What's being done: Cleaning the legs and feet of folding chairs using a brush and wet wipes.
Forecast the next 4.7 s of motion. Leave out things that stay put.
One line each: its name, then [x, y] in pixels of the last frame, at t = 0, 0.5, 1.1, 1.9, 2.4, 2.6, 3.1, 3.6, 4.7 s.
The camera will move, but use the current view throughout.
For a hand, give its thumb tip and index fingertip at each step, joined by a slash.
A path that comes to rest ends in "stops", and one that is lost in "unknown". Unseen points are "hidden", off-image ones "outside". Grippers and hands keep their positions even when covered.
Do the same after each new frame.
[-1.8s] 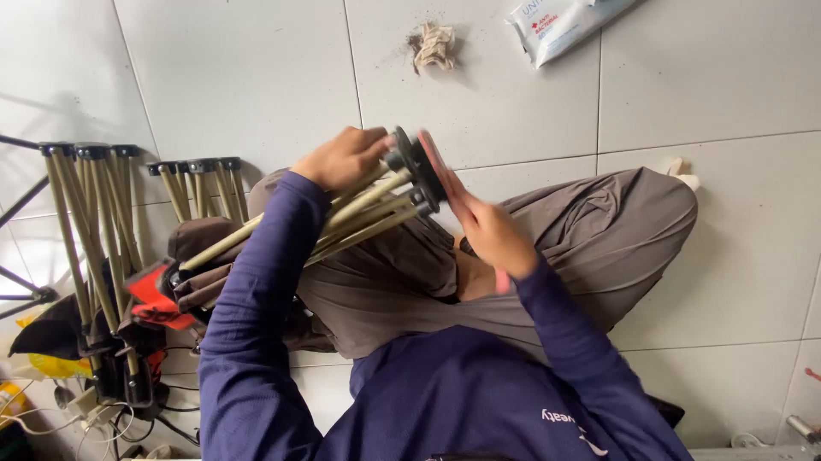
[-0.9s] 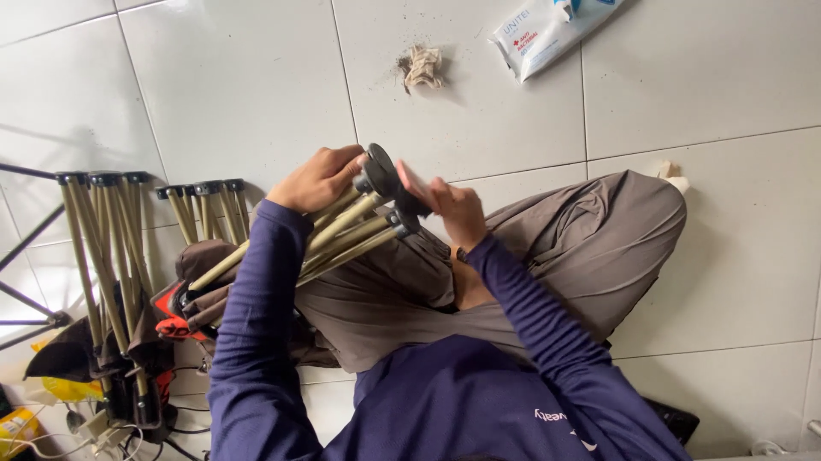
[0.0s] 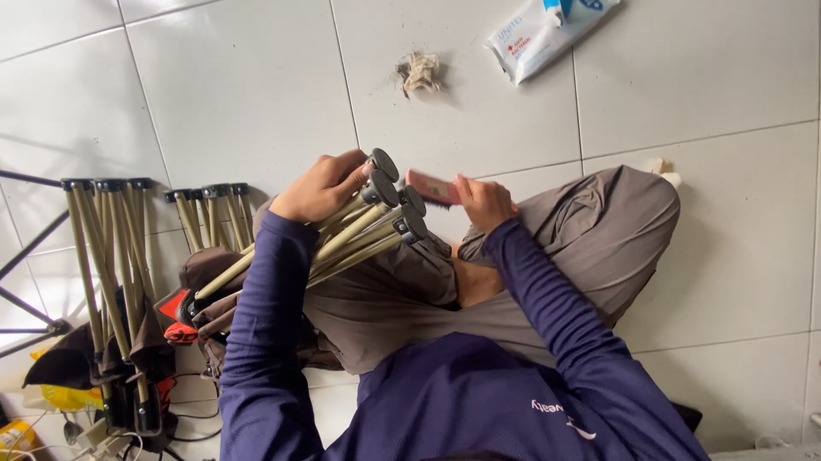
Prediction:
folding chair with tan legs and brown fabric: [295, 256] [301, 276] [326, 300] [303, 335] [317, 299] [315, 299] [301, 302] [294, 303] [325, 281]
pink brush with black bristles: [449, 193] [472, 210] [550, 282] [789, 128] [717, 105] [695, 104] [730, 101] stops
white wet wipe: [663, 172] [663, 172] [663, 172] [663, 172] [663, 172] [663, 172] [663, 172] [663, 172] [681, 158]
left hand: [370, 171]/[368, 180] [367, 243]/[339, 203] [367, 384]/[329, 307] [331, 261]/[290, 245] [347, 193]/[315, 207] [349, 187]/[322, 200] [369, 170]/[341, 173] [384, 173]/[353, 177] [345, 216]/[341, 182]
right hand: [456, 179]/[468, 200] [424, 263]/[426, 217] [454, 317]/[471, 290] [744, 162]/[778, 108] [711, 142]/[731, 109] [681, 138]/[723, 99] outside outside [705, 172]/[709, 167]

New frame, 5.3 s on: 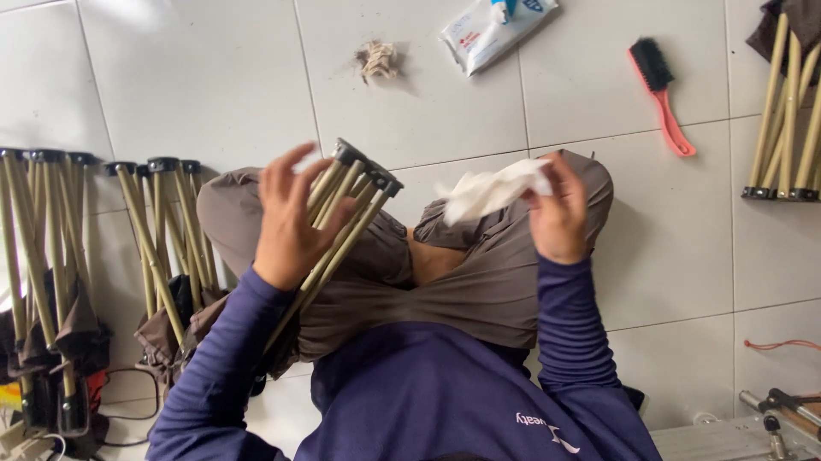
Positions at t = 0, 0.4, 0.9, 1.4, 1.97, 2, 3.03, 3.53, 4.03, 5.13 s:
folding chair with tan legs and brown fabric: [295, 275] [295, 275] [295, 275] [295, 275] [295, 275] [295, 275] [271, 288] [282, 291] [287, 290] [291, 265]
white wet wipe: [494, 190] [405, 223] [387, 190] [408, 192] [504, 190] [514, 191] [394, 232] [421, 163] [433, 134] [463, 189]
left hand: [352, 197]/[333, 159] [391, 210]/[387, 210] [371, 191]/[374, 182] [370, 186]/[365, 187] [304, 223]/[323, 167] [286, 229]/[312, 172] [270, 258]/[280, 262] [282, 281]/[307, 265] [276, 286]/[304, 271] [235, 274]/[271, 249]
right hand: [544, 169]/[536, 170] [448, 179]/[442, 190] [432, 188]/[447, 168] [458, 180]/[457, 182] [482, 188]/[470, 180] [486, 188]/[473, 180] [409, 216]/[382, 203] [421, 155]/[412, 138] [416, 144]/[446, 126] [496, 184]/[474, 158]

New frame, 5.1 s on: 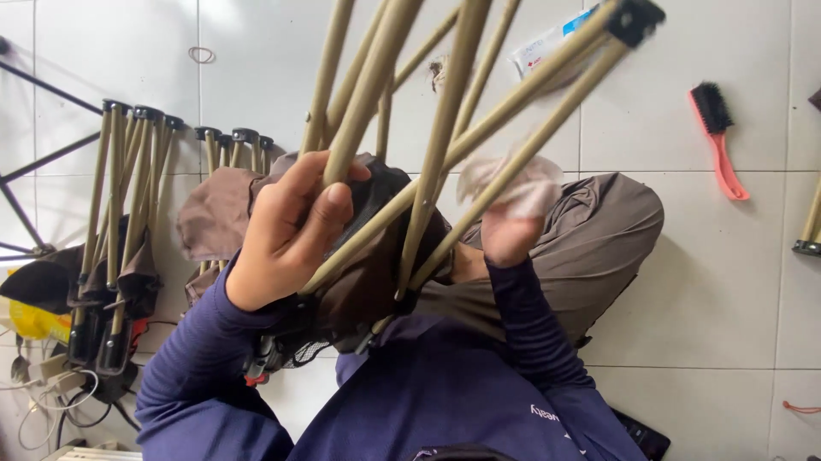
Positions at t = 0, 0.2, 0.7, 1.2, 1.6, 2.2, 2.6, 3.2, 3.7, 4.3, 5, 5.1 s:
folding chair with tan legs and brown fabric: [378, 192] [411, 186] [422, 176] [414, 182] [409, 161] [417, 167] [382, 139] [410, 170] [420, 177] [460, 187] [436, 200] [446, 202]
white wet wipe: [513, 186] [502, 165] [478, 217] [562, 67] [468, 207] [511, 41] [546, 200] [469, 208] [497, 204] [472, 145] [493, 159] [491, 168]
left hand: [335, 184]/[365, 173] [373, 180]/[396, 156] [358, 160]/[382, 147] [380, 174]/[396, 135] [346, 163]/[361, 132] [343, 185]/[325, 131] [263, 169]/[221, 104] [253, 160]/[223, 101] [282, 166]/[263, 111] [375, 205]/[366, 151] [398, 229]/[380, 170] [394, 236]/[378, 178]
right hand: [547, 184]/[530, 158] [529, 141]/[509, 125] [474, 211]/[461, 225] [588, 19]/[602, 11] [460, 208]/[465, 219] [565, 37]/[569, 13] [531, 215]/[537, 196] [454, 218]/[448, 185] [494, 208]/[489, 195] [435, 153]/[429, 145] [469, 166]/[460, 158] [459, 171]/[459, 168]

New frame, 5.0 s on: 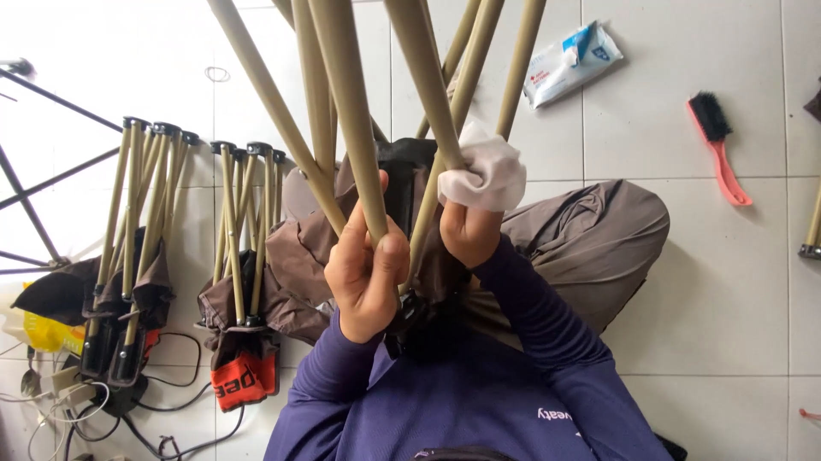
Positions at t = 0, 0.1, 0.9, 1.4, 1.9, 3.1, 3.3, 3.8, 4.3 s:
folding chair with tan legs and brown fabric: [391, 173] [395, 176] [405, 179] [432, 164] [443, 150] [462, 150] [444, 153] [458, 153] [436, 138]
white wet wipe: [484, 173] [481, 181] [508, 194] [520, 87] [574, 80] [601, 55] [567, 10] [515, 121] [437, 224]
left hand: [392, 238]/[375, 182] [389, 244]/[373, 191] [409, 253]/[402, 201] [446, 249]/[448, 203] [454, 259]/[463, 209] [462, 220]/[468, 172] [454, 214]/[458, 163] [452, 209]/[457, 161] [444, 152]/[460, 101]
right hand: [462, 181]/[453, 172] [451, 184]/[450, 181] [449, 201]/[453, 204] [503, 100]/[497, 62] [581, 61]/[567, 24] [598, 46]/[597, 11] outside [543, 101]/[539, 98] [412, 254]/[414, 245]

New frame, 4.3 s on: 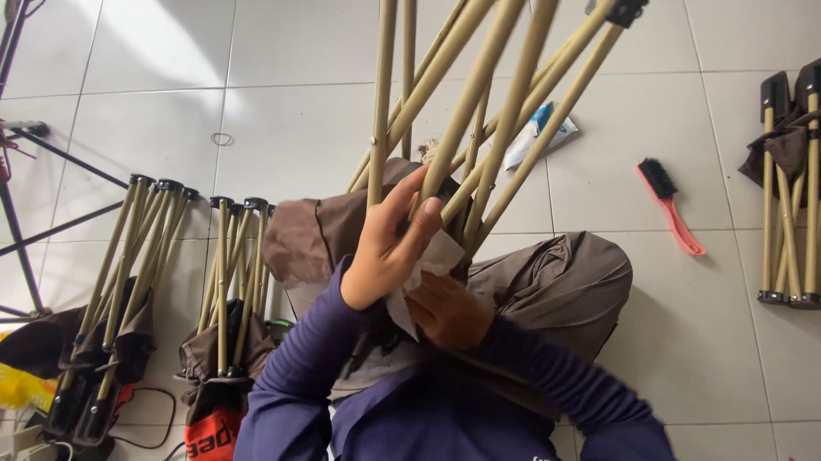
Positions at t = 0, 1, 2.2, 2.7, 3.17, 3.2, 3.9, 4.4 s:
folding chair with tan legs and brown fabric: [423, 192] [433, 213] [422, 220] [433, 221] [429, 219] [428, 218] [452, 231] [433, 229]
white wet wipe: [426, 271] hidden [512, 222] [488, 282] [480, 201] [474, 197] [486, 211] [465, 211]
left hand: [431, 203]/[443, 162] [464, 207]/[472, 175] [474, 237]/[449, 185] [464, 224]/[458, 184] [473, 239]/[466, 203] [476, 242]/[467, 202] [389, 356]/[364, 318] [397, 339]/[390, 325]
right hand: [403, 300]/[405, 292] [409, 276]/[410, 278] [561, 232]/[537, 209] [503, 281]/[491, 265] [474, 200]/[471, 176] [473, 195]/[468, 175] [508, 189]/[491, 190] [484, 183]/[474, 183]

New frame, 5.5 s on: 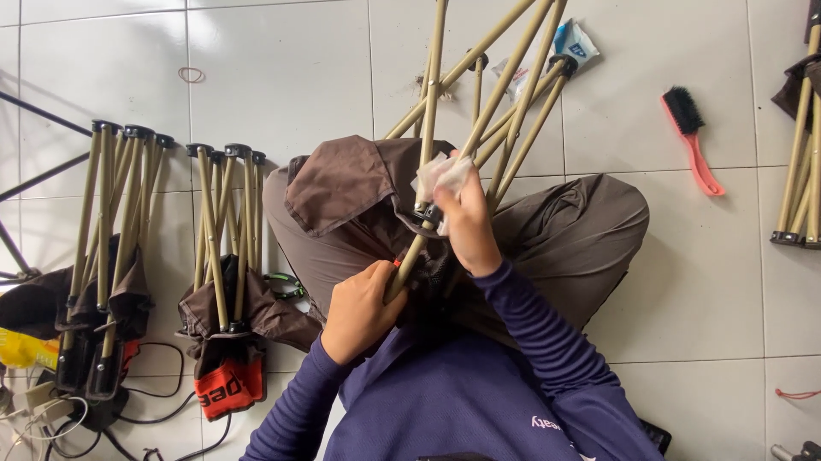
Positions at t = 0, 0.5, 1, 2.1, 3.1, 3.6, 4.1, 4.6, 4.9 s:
folding chair with tan legs and brown fabric: [430, 173] [433, 181] [436, 178] [453, 178] [328, 165] [315, 206] [320, 202] [321, 196] [307, 186]
white wet wipe: [443, 179] [449, 191] [450, 194] [478, 176] [416, 182] [392, 214] [423, 167] [391, 201] hidden
left hand: [401, 294]/[391, 280] [404, 294]/[392, 280] [410, 301]/[401, 274] [460, 295]/[466, 285] [379, 275]/[383, 252] [187, 311]/[188, 295] [290, 204]/[268, 146] [311, 208]/[283, 146] [301, 209]/[275, 148]
right hand: [439, 182]/[450, 154] [434, 201]/[449, 156] [441, 198]/[447, 170] [470, 168]/[491, 110] [458, 123]/[417, 166] [407, 171]/[392, 205] [400, 152]/[398, 170] [402, 184]/[403, 190] [391, 210]/[396, 195]

